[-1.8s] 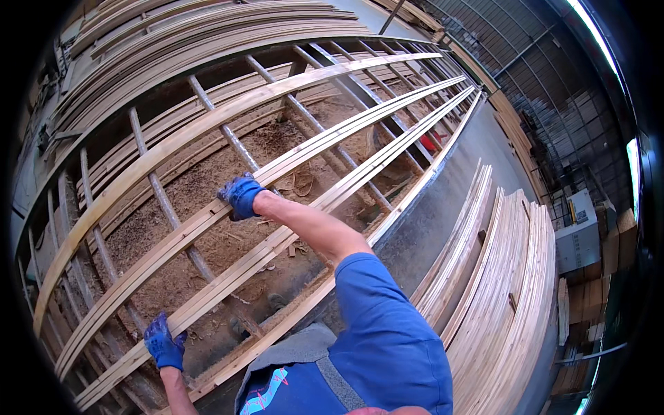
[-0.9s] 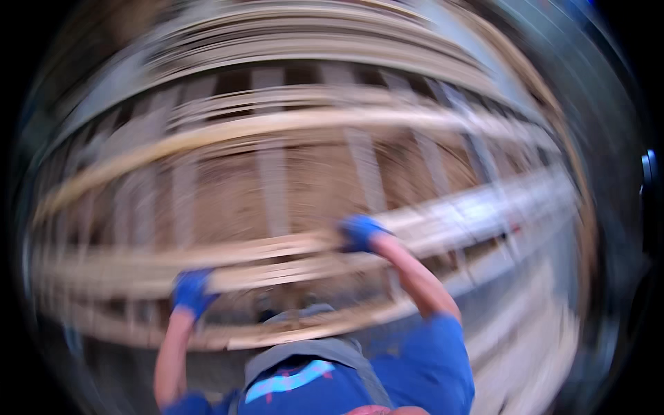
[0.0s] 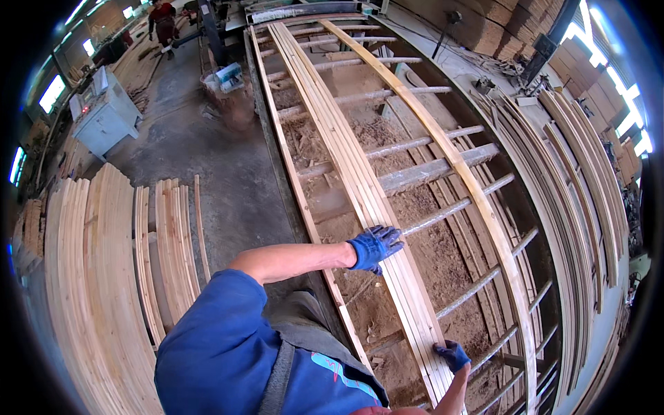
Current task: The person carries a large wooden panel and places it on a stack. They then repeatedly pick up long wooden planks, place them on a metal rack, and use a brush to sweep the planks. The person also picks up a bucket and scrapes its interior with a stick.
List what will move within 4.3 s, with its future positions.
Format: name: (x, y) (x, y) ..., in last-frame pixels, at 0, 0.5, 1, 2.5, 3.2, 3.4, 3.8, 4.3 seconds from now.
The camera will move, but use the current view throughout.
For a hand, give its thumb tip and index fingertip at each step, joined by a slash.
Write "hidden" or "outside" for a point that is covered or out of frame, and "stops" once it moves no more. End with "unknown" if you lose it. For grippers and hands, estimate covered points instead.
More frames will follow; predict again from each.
bundle of narrow wooden planks: (376, 220) (367, 231) (371, 237) (356, 140) (323, 105) (326, 105) (342, 106) (359, 103)
thin bundle of wooden planks: (417, 231) (425, 230) (421, 247) hidden hidden hidden hidden hidden
left hand: (378, 275)/(401, 243) (374, 271)/(393, 242) (374, 269)/(391, 242) (273, 158)/(286, 151) (293, 89)/(311, 73) (293, 90)/(319, 74) (311, 76)/(334, 66) (325, 79)/(346, 69)
right hand: (436, 348)/(434, 345) (458, 331)/(465, 330) (455, 337)/(452, 341) (355, 140)/(375, 127) (319, 135)/(341, 114) (320, 136)/(342, 115) (339, 119)/(358, 101) (359, 135)/(380, 112)

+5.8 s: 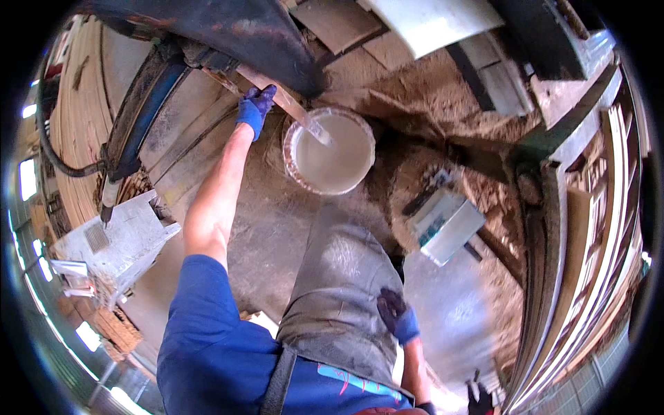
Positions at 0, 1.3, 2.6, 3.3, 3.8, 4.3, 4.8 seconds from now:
brown glue bucket: (329, 151) (336, 168) (471, 333) (464, 328) (484, 338) (493, 334) (483, 328)
wooden stirring stick: (285, 102) (334, 215) (415, 350) (409, 336) (424, 354) (408, 344) (420, 340)
left hand: (273, 87)/(274, 86) (309, 163)/(302, 149) (458, 358)/(451, 350) (453, 346)/(448, 340) (459, 350)/(453, 346) (459, 354)/(454, 348) (459, 344)/(449, 342)
right hand: (380, 305)/(384, 292) (342, 257)/(346, 255) (400, 347)/(403, 335) (395, 334)/(396, 323) (398, 352)/(396, 337) (383, 342)/(381, 327) (398, 341)/(393, 326)

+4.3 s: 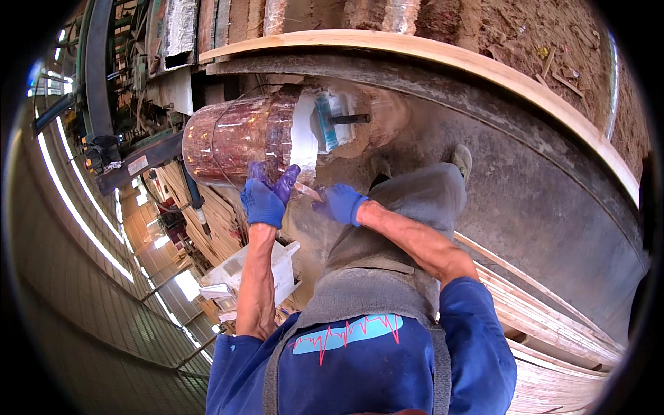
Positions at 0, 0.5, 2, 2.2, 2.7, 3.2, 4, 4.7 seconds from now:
brown glue bucket: (251, 137) (248, 139) (242, 145) (242, 145) (239, 148) stops
wooden stirring stick: (308, 192) (315, 185) (341, 193) (335, 187) (340, 172) (340, 170) (345, 173) (350, 169)
left hand: (293, 170)/(277, 165) (298, 164)/(279, 164) (305, 161)/(277, 162) stops
right hand: (316, 206)/(318, 196) (323, 200)/(327, 192) (377, 223)/(389, 223) (367, 203)/(376, 199) (384, 210)/(396, 207) (373, 195)/(387, 193) (391, 208)/(406, 213) (410, 207)/(413, 204)

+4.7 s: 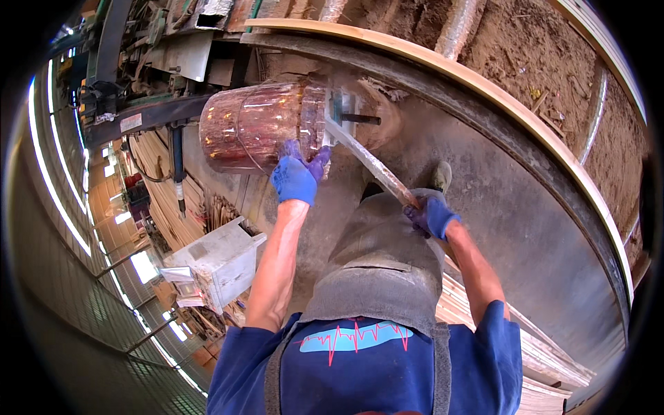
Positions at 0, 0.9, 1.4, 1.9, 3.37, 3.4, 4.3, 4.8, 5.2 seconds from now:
brown glue bucket: (265, 128) (282, 124) (287, 116) (272, 129) (328, 133) (329, 131) (312, 118) stops
wooden stirring stick: (376, 166) (376, 158) (360, 197) (340, 211) (255, 159) stops
left hand: (325, 149)/(298, 145) (270, 141)/(260, 133) (264, 118)/(257, 112) (242, 140)/(234, 136) (300, 132)/(300, 128) (301, 131)/(300, 128) (289, 113)/(294, 116) (323, 207)/(322, 206) (348, 284)/(348, 279)
right hand: (408, 209)/(409, 207) (411, 225)/(421, 227) (382, 261)/(388, 264) (344, 212)/(343, 218) (284, 175)/(288, 177) (282, 175)/(287, 177) (310, 248)/(312, 246) (293, 289)/(291, 285) (287, 292)/(290, 291)

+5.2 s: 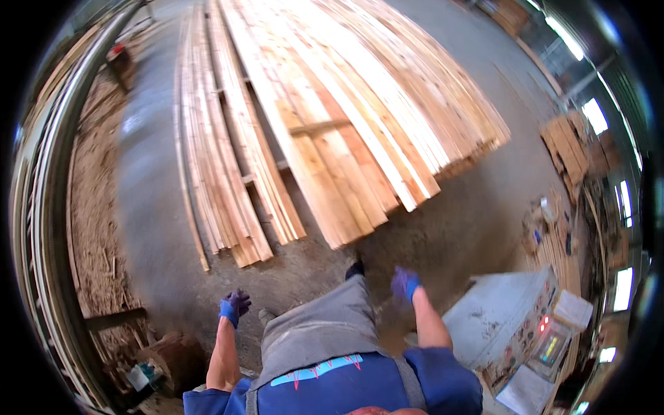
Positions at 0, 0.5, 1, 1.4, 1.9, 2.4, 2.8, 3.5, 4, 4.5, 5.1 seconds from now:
stack of long wide wooden planks: (363, 104) (371, 135) (372, 132) (370, 130) (350, 123) (342, 87) (283, 84) (163, 138) (97, 184) (68, 177) (37, 221)
left hand: (236, 290)/(241, 292) (349, 214)/(348, 220) (410, 192)/(399, 204) (408, 198)/(398, 208) (410, 206)/(396, 207) (419, 183)/(411, 187) (344, 166)/(339, 170) (182, 230)/(201, 236) (121, 292)/(136, 293) (96, 344)/(108, 353) unknown
right hand: (394, 290)/(391, 287) (422, 199)/(427, 203) (425, 203)/(428, 207) (420, 205)/(424, 208) (402, 212)/(395, 215) (414, 192)/(404, 197) (357, 165)/(346, 171) (209, 238)/(202, 245) (144, 289)/(146, 288) (80, 208)/(77, 221) (44, 262)/(50, 269)

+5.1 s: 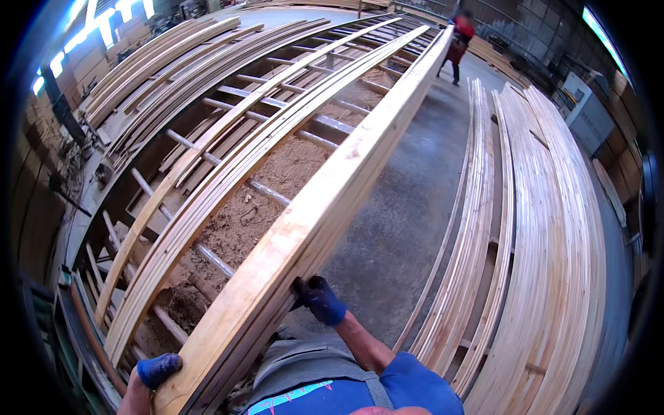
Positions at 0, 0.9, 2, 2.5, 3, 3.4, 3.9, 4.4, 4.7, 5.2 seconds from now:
bundle of narrow wooden planks: (270, 133) (270, 133) (270, 133) (270, 133) (270, 133) (270, 133) (270, 133) (177, 246) (179, 274) (151, 345)
stack of long wide wooden planks: (332, 197) (289, 222) (220, 322) (205, 342) (217, 353) (215, 345) (234, 328) (230, 326) (214, 338) (180, 361)
left hand: (176, 361)/(184, 363) (171, 325)/(168, 326) (149, 358)/(143, 355) outside (164, 409)/(161, 408) (150, 393)/(139, 396) (159, 371)/(146, 369) (158, 368)/(148, 369) (155, 365)/(146, 367) outside
right hand: (296, 279)/(291, 288) (219, 291)/(227, 293) (200, 286)/(209, 280) (199, 299)/(204, 300) (214, 309)/(213, 313) (191, 305)/(201, 303) (177, 291)/(155, 270) (194, 258)/(167, 246) (205, 265)/(174, 254) (246, 404)/(240, 401)

